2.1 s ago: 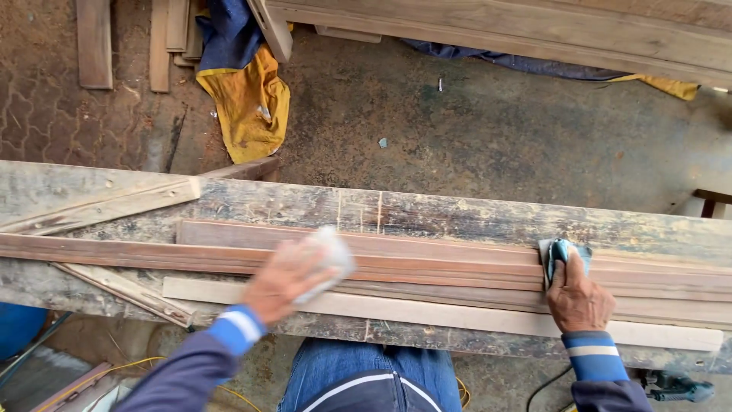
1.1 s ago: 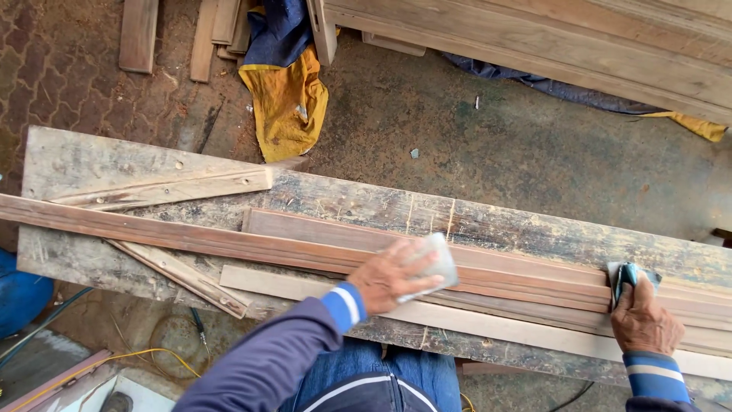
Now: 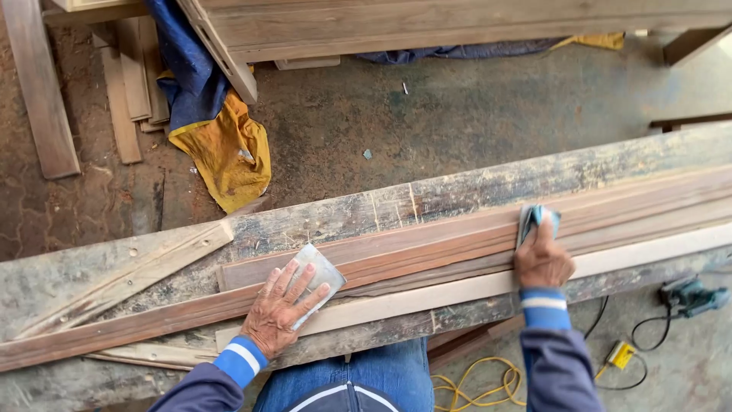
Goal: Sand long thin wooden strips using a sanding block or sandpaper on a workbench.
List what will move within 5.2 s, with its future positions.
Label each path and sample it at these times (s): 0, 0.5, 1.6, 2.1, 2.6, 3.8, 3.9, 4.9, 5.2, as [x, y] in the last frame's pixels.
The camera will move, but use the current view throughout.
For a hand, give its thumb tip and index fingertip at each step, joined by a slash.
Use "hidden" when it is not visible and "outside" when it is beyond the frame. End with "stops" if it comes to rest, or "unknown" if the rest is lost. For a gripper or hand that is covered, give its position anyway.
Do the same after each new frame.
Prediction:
gray sandpaper sheet: [311, 280] [367, 265] [632, 211] [505, 242] [498, 242] [471, 249] [464, 250] [552, 228] [251, 267]
folded blue sandpaper: [538, 225] [538, 222] [660, 186] [663, 187] [661, 188] [658, 189] [656, 188] [657, 192] [665, 188]
long reddish grooved wooden strip: [423, 257] [442, 252] [570, 208] [562, 220] [562, 221] [542, 226] [543, 226] [510, 236] [437, 259]
left hand: [313, 311]/[330, 285] [351, 282]/[384, 272] [609, 250]/[625, 225] [503, 270]/[519, 241] [506, 276]/[523, 243] [478, 283]/[492, 249] [474, 284]/[487, 250] [544, 271]/[559, 231] [299, 289]/[281, 255]
right hand: [519, 230]/[522, 226] [533, 224]/[546, 212] [660, 188]/[670, 182] [657, 187]/[668, 182] [657, 189]/[670, 183] [653, 190]/[664, 182] [654, 189]/[665, 181] [653, 200]/[658, 196] [650, 208]/[654, 205]

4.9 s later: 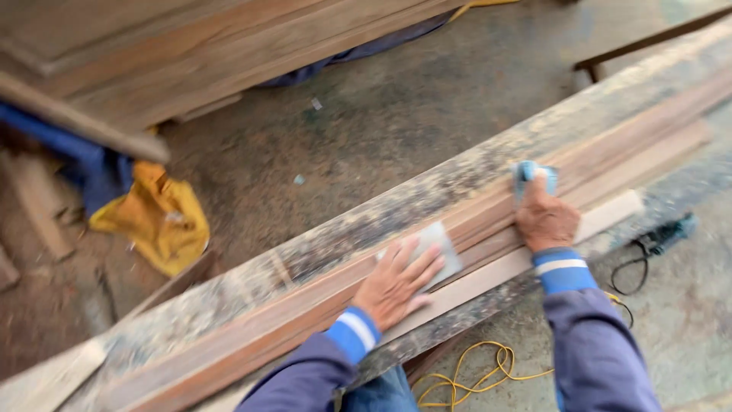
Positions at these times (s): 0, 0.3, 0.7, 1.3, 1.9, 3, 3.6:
gray sandpaper sheet: [426, 256] [116, 394] [106, 398] outside outside [148, 387] [388, 276]
folded blue sandpaper: [534, 180] [540, 174] [231, 371] [179, 403] [197, 379] [446, 230] [562, 164]
long reddish grooved wooden strip: [395, 269] [322, 318] [232, 372] [165, 408] [171, 403] [309, 323] [379, 280]
left hand: [426, 305]/[431, 259] [183, 394]/[150, 369] [148, 401]/[104, 391] outside outside [214, 389]/[196, 359] [410, 313]/[415, 272]
right hand: [532, 190]/[537, 183] [532, 198]/[536, 193] [265, 358]/[227, 356] [206, 388]/[166, 394] [217, 381]/[187, 367] [445, 235]/[457, 217] [562, 174]/[568, 153]

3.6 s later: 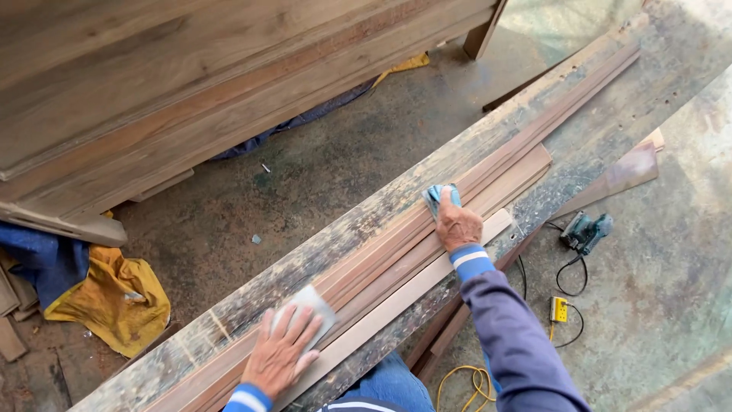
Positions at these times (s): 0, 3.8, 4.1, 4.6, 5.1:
gray sandpaper sheet: [304, 317] hidden [265, 374] [223, 403] outside
folded blue sandpaper: [441, 200] [369, 273] [405, 255] [309, 322] [296, 337]
long reddish grooved wooden strip: [300, 323] [274, 362] [266, 377] [254, 390] [232, 407]
right hand: [443, 208]/[444, 191] [381, 279]/[383, 259] [389, 271]/[390, 266] [310, 330]/[313, 311] [295, 353]/[294, 342]

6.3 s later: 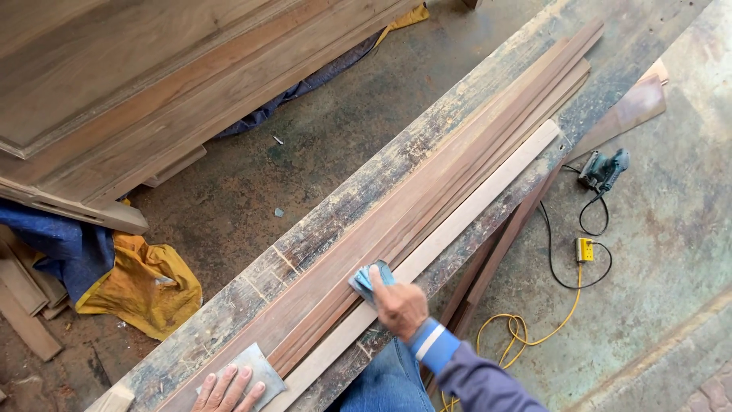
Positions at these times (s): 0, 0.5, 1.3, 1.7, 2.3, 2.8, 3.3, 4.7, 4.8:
gray sandpaper sheet: [246, 378] [247, 382] [246, 383] [245, 382] [244, 382] [244, 382] [244, 380] outside outside
folded blue sandpaper: [372, 280] [410, 236] [378, 282] [311, 355] [363, 298] [376, 279] [366, 263] [261, 379] [322, 311]
long reddish grooved wooden strip: [295, 344] [304, 339] [299, 342] [303, 334] [303, 339] [303, 338] [301, 336] [286, 356] [285, 358]
left hand: [253, 406]/[260, 383] outside/[261, 385] outside/[260, 385] outside/[262, 383] outside/[262, 383] outside/[261, 384] outside/[259, 384] outside outside
right hand: [389, 255]/[396, 239] [396, 254]/[399, 244] [372, 290]/[378, 270] [334, 346]/[328, 331] [350, 321]/[349, 307] [357, 306]/[358, 292] [356, 281]/[361, 271] [292, 365]/[281, 357] [326, 326]/[322, 319]

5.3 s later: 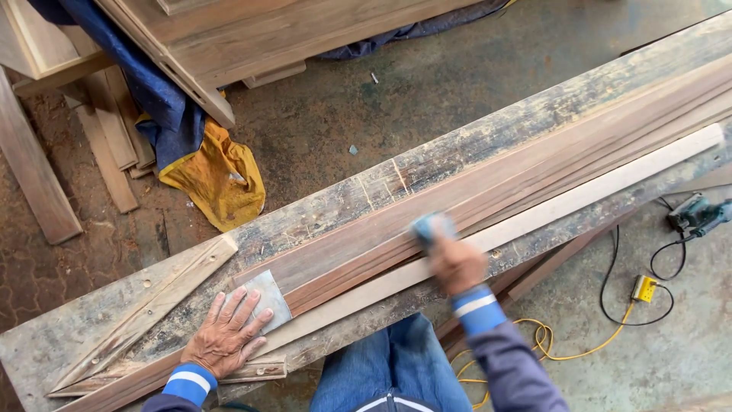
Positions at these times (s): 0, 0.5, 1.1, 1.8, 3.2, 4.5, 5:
folded blue sandpaper: [432, 230] [427, 228] [447, 214] [323, 300] [433, 250] [314, 274] [377, 236]
long reddish grooved wooden strip: [371, 262] [362, 264] [358, 267] [364, 264] [358, 265] [350, 264] [350, 265]
left hand: [265, 341]/[272, 310] [264, 339]/[269, 308] [263, 342]/[268, 310] [264, 340]/[269, 309] [263, 339]/[269, 309] [259, 341]/[264, 307] [274, 306]/[277, 282]
right hand: [426, 243]/[426, 242] [412, 242]/[413, 240] [427, 225]/[431, 223] [342, 290]/[349, 271] [418, 256]/[426, 255] [334, 274]/[337, 257] [396, 240]/[401, 220]

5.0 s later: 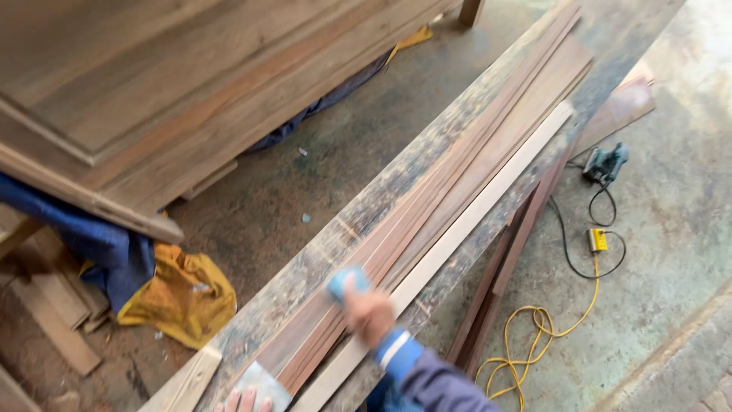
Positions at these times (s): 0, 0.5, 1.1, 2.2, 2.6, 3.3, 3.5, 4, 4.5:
gray sandpaper sheet: [258, 391] [330, 304] [398, 220] [400, 224] [405, 215] [403, 220] [404, 219] [406, 216] [410, 211]
folded blue sandpaper: [348, 284] [446, 161] [502, 85] [529, 73] [520, 83] [486, 128] [483, 128] [507, 89] [481, 109]
long reddish grooved wooden strip: [334, 320] [369, 273] [415, 203] [412, 209] [416, 203] stops
right hand: [365, 282]/[363, 263] [449, 173]/[449, 155] [486, 102]/[491, 101] [503, 94]/[508, 90] [509, 95]/[513, 99] [486, 121]/[497, 115] [479, 123]/[491, 111] [499, 91]/[508, 91] [476, 122]/[479, 114]

